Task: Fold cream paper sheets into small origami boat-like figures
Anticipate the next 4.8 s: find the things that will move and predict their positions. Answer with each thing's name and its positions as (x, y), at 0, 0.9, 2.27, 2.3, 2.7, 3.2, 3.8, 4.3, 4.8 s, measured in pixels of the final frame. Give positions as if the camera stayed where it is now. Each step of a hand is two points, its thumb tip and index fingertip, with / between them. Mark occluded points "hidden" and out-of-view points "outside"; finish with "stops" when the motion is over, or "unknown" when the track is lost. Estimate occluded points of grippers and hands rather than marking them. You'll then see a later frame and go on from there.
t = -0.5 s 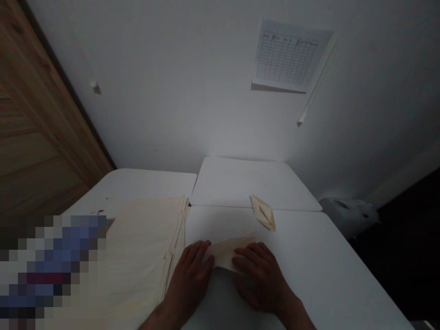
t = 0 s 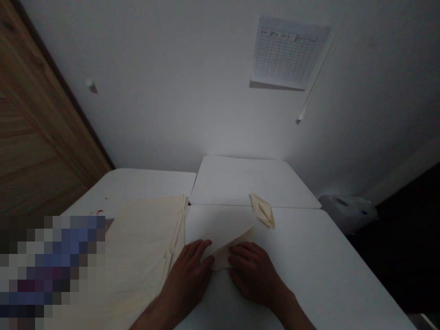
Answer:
folded cream paper sheet: (228, 250) (229, 246) (232, 248) (232, 249) (231, 247) (232, 248) (231, 250) (236, 256) (229, 249)
left hand: (203, 266)/(212, 263) (210, 260)/(215, 262) (197, 294)/(214, 272) (197, 294)/(214, 272) (196, 294)/(208, 266) (198, 291)/(213, 269) (198, 290)/(209, 265) (203, 292)/(217, 274) (228, 292)/(238, 279)
right hand: (235, 271)/(229, 265) (223, 265)/(224, 270) (226, 275)/(217, 269) (226, 275)/(217, 269) (225, 275)/(219, 270) (226, 275)/(217, 268) (230, 275)/(225, 274) (255, 241)/(249, 228) (251, 242)/(246, 234)

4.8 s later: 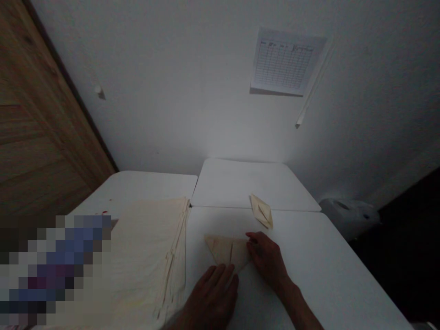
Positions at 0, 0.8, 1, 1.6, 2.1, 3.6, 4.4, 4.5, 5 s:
folded cream paper sheet: (229, 251) (231, 242) (231, 240) (231, 239) (229, 242) (227, 244) (227, 246) (227, 245) (225, 250)
left hand: (228, 293)/(238, 281) (243, 267)/(241, 270) (247, 267)/(246, 269) (244, 259)/(244, 263) (243, 258)/(246, 262) (235, 274)/(246, 271) (235, 277)/(245, 272) (235, 278)/(245, 275) (207, 229)/(216, 218)
right hand: (251, 244)/(246, 236) (248, 247)/(245, 236) (249, 248)/(246, 236) (261, 283)/(252, 272) (258, 278)/(250, 262) (259, 276)/(253, 261) (259, 279)/(249, 261) (257, 276)/(249, 262) (252, 253)/(252, 246)

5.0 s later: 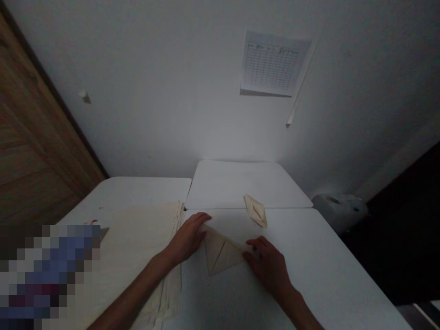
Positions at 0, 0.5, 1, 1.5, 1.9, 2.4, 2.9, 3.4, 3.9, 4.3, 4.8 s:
folded cream paper sheet: (221, 251) (223, 263) (223, 263) (226, 263) stops
left hand: (202, 232)/(211, 220) (198, 247)/(207, 250) (199, 256)/(213, 255) (210, 262)/(222, 256) (219, 252)/(224, 251) (225, 250)/(224, 251) (220, 257)/(224, 254) (198, 266)/(212, 260) (208, 267)/(222, 252) (204, 259)/(213, 253) (204, 256)/(209, 250)
right hand: (248, 252)/(247, 245) (254, 252)/(243, 251) (246, 257)/(240, 257) (244, 265)/(233, 255) (234, 254)/(229, 255) (234, 249)/(231, 251) (235, 254)/(230, 252) (244, 262)/(237, 259) (240, 261)/(226, 252) (251, 261)/(239, 248) (250, 254)/(251, 250)

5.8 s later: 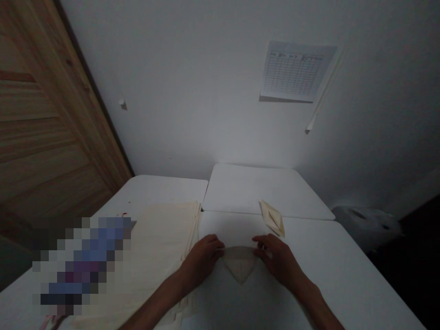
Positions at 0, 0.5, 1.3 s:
folded cream paper sheet: (241, 261) (238, 256) (229, 257)
left hand: (220, 251)/(224, 254) (216, 261)/(223, 265) (213, 263)/(222, 254)
right hand: (259, 249)/(254, 245) (261, 266)/(254, 269) (236, 263)/(240, 270)

